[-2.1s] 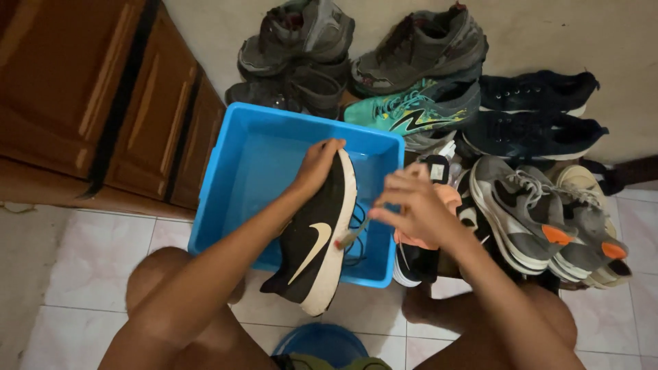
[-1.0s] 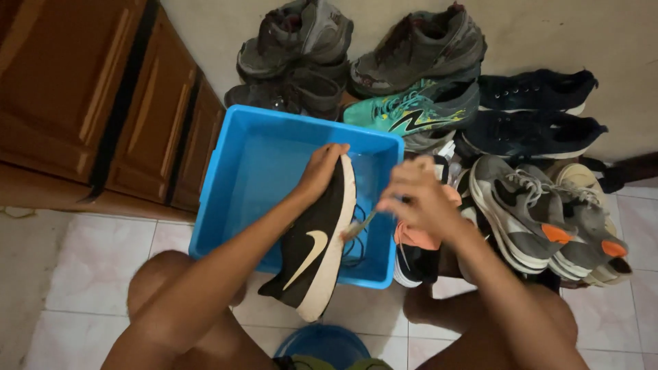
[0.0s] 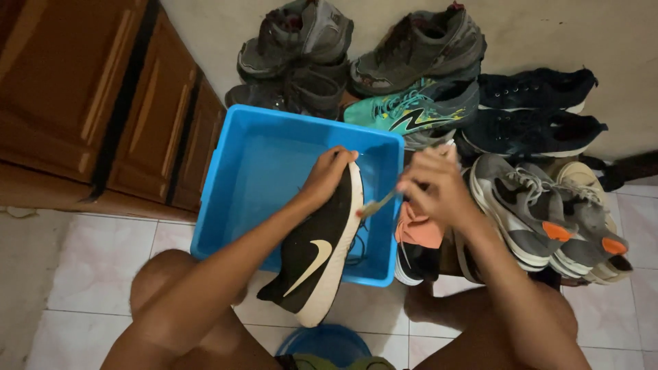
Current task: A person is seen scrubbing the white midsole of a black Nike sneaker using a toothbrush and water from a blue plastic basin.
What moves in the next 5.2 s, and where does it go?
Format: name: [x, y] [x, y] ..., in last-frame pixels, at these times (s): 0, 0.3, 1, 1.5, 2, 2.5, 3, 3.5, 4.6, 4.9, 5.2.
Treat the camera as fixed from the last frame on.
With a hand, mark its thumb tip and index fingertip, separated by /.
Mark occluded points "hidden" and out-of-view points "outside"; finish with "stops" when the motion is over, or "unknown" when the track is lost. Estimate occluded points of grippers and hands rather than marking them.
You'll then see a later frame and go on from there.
black Nike sneaker with white midsole: [321, 245] [317, 244] [320, 246] [321, 251] [321, 254] stops
yellowish toothbrush: [389, 197] [386, 197] [392, 186] [392, 186] [393, 179] [398, 171] [398, 169] [397, 164] [395, 174] stops
left hand: [355, 154]/[349, 168] [356, 157]/[351, 170] [358, 159]/[355, 172] [364, 164]/[360, 174] [367, 171]/[364, 179] [355, 158]/[367, 178] [359, 168]/[368, 183] [356, 166]/[366, 182] stops
right hand: [393, 184]/[404, 188] [387, 194]/[399, 198] [393, 180]/[407, 186] [398, 172]/[411, 182] [397, 167]/[410, 178] [400, 160]/[412, 174] [397, 159]/[412, 174] [401, 154]/[412, 168] [397, 162]/[406, 172] [399, 163]/[406, 170] [402, 159]/[409, 166]

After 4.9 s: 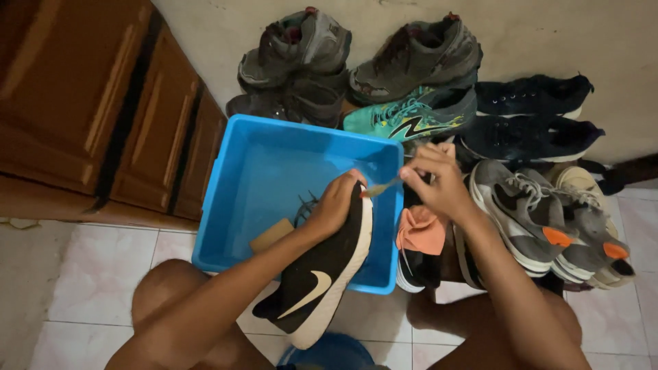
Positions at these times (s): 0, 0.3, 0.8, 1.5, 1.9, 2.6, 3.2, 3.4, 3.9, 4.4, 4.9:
black Nike sneaker with white midsole: [322, 265] [320, 265] [319, 264] [319, 264] [319, 264] [318, 262] [314, 260] [315, 259] stops
yellowish toothbrush: [395, 182] [396, 178] [396, 179] [394, 183] [395, 183] [388, 192] [391, 181] [389, 183] [388, 192] stops
left hand: [351, 177]/[366, 190] [351, 176]/[366, 189] [352, 175]/[365, 191] [349, 175]/[363, 190] [350, 177]/[365, 190] [347, 175]/[359, 190] [344, 168]/[359, 183] [343, 168]/[358, 183] [342, 168]/[356, 181] [341, 165]/[356, 177] [341, 161]/[356, 175]
right hand: [397, 170]/[404, 178] [399, 166]/[407, 174] [399, 168]/[408, 176] [398, 170]/[408, 178] [398, 170]/[411, 179] [391, 181]/[401, 187] [395, 168]/[406, 177] [392, 170]/[402, 179] [392, 179]/[403, 185] [390, 184]/[403, 188] [395, 178]/[408, 184]

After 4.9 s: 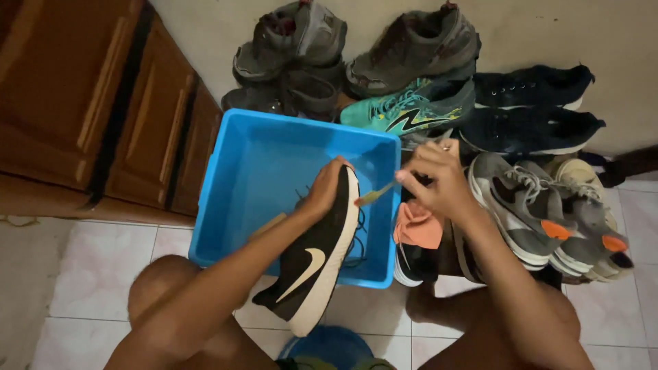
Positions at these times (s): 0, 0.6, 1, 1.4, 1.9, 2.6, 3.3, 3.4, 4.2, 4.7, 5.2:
black Nike sneaker with white midsole: [316, 250] [315, 247] [315, 246] [314, 245] [314, 244] [314, 240] [314, 239] [315, 237] [323, 171] [329, 151] [355, 160]
yellowish toothbrush: [389, 187] [379, 201] [385, 193] [377, 204] [371, 212] [367, 214] [354, 237] [370, 210] [438, 187] [460, 165] [459, 167]
left hand: [341, 156]/[356, 170] [342, 155]/[357, 170] [338, 155]/[353, 168] [334, 151]/[349, 162] [327, 149]/[339, 156] [325, 150]/[337, 154] [320, 147]/[332, 152] [318, 144]/[325, 148] [239, 122]/[254, 128] [200, 116]/[246, 101] [235, 156]/[277, 158]
right hand: [395, 173]/[407, 178] [383, 188]/[397, 191] [391, 180]/[401, 185] [381, 188]/[397, 194] [373, 198]/[390, 199] [369, 200]/[388, 202] [355, 221]/[376, 220] [369, 194]/[389, 201] [379, 232]/[418, 217] [437, 167]/[435, 176] [437, 168]/[430, 167]

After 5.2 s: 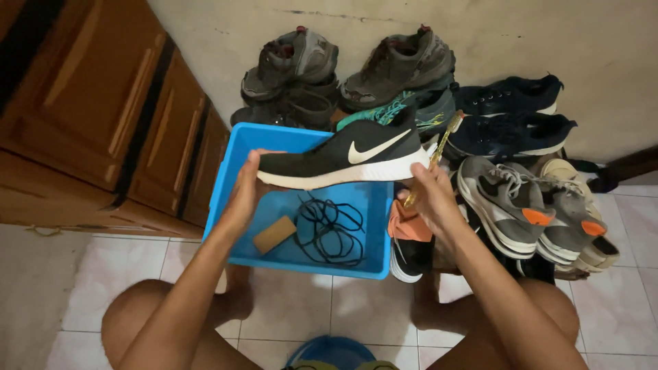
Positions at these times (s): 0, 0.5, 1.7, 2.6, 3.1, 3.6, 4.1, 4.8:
black Nike sneaker with white midsole: [347, 156] [318, 227] [310, 222] [302, 217] [310, 229] [314, 232] stops
yellowish toothbrush: [434, 160] [381, 174] [374, 197] [387, 173] [396, 158] [384, 177] stops
left hand: [249, 151]/[282, 157] [319, 178]/[327, 178] [339, 185]/[318, 169] [325, 166]/[315, 157] [336, 172]/[336, 163] [345, 178]/[339, 170] [353, 184]/[348, 174] [353, 183]/[349, 174]
right hand: [416, 161]/[411, 163] [367, 179]/[361, 184] [368, 202]/[366, 203] [374, 197]/[361, 196] [411, 155]/[410, 164] [389, 170]/[400, 172] [385, 170]/[396, 175] [390, 173]/[395, 173]

